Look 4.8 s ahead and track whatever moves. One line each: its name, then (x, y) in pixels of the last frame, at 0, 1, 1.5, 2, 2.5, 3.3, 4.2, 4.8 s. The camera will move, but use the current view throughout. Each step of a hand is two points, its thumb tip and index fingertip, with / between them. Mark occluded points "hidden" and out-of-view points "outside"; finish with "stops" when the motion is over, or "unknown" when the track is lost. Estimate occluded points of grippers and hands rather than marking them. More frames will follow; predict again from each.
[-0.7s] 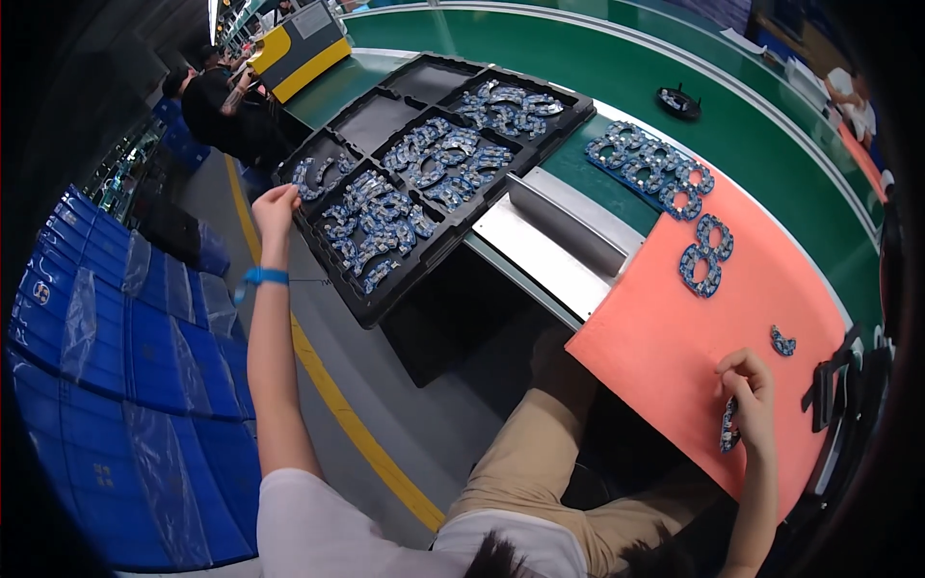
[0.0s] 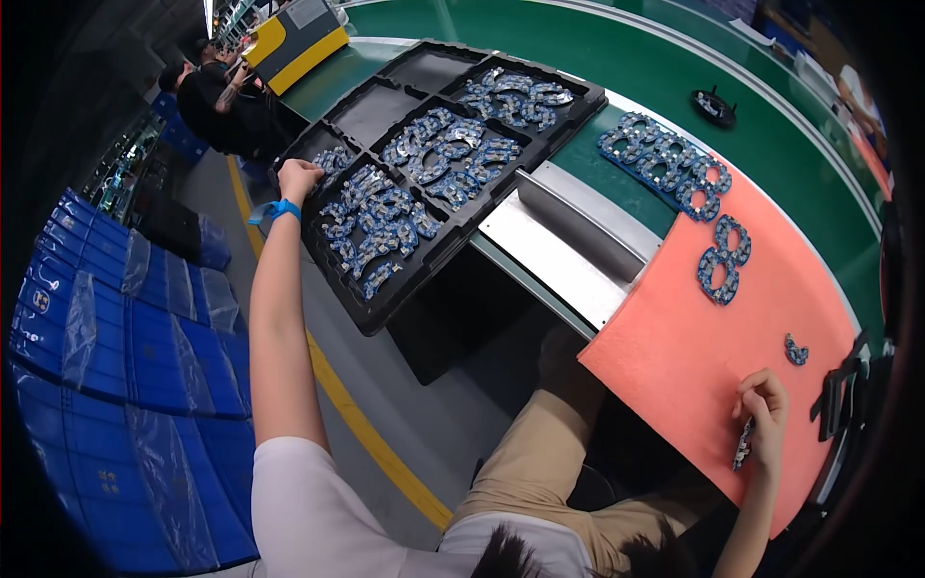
curved blue circuit board piece: (743, 445) (663, 382) (652, 413) (458, 189) (356, 132) hidden hidden hidden
curved blue circuit board piece: (747, 438) (694, 386) (698, 416) (699, 392) (706, 399) (684, 408) (333, 244) (305, 182)
left hand: (318, 171)/(316, 170) (655, 400)/(662, 376) (649, 404)/(656, 401) (436, 172)/(457, 174) (360, 127)/(353, 133) (551, 281)/(555, 271) (341, 256)/(346, 247) (292, 170)/(291, 172)
right hand: (747, 392)/(743, 392) (707, 385)/(691, 367) (710, 384)/(687, 398) (708, 373)/(692, 389) (714, 380)/(701, 396) (681, 412)/(696, 403) (692, 400)/(698, 400) (695, 405)/(699, 405)

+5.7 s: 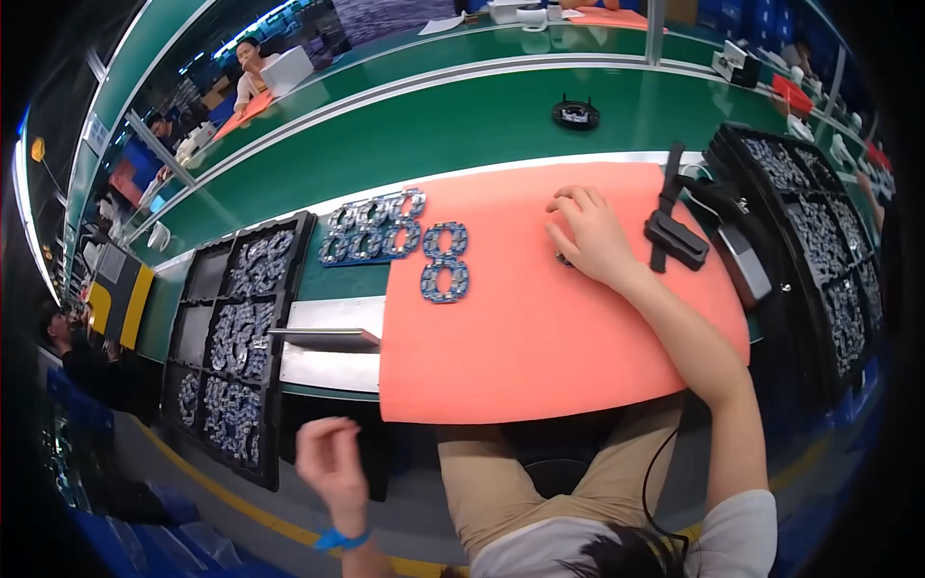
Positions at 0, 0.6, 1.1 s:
figure-eight blue circuit board: (445, 262) (449, 265) (498, 275)
curved blue circuit board piece: (565, 259) (556, 269) (556, 276)
left hand: (341, 431)/(339, 424) (463, 295)/(439, 270) (486, 313)/(467, 278)
right hand: (551, 228)/(554, 216) (541, 246)/(555, 250) (536, 248)/(545, 248)

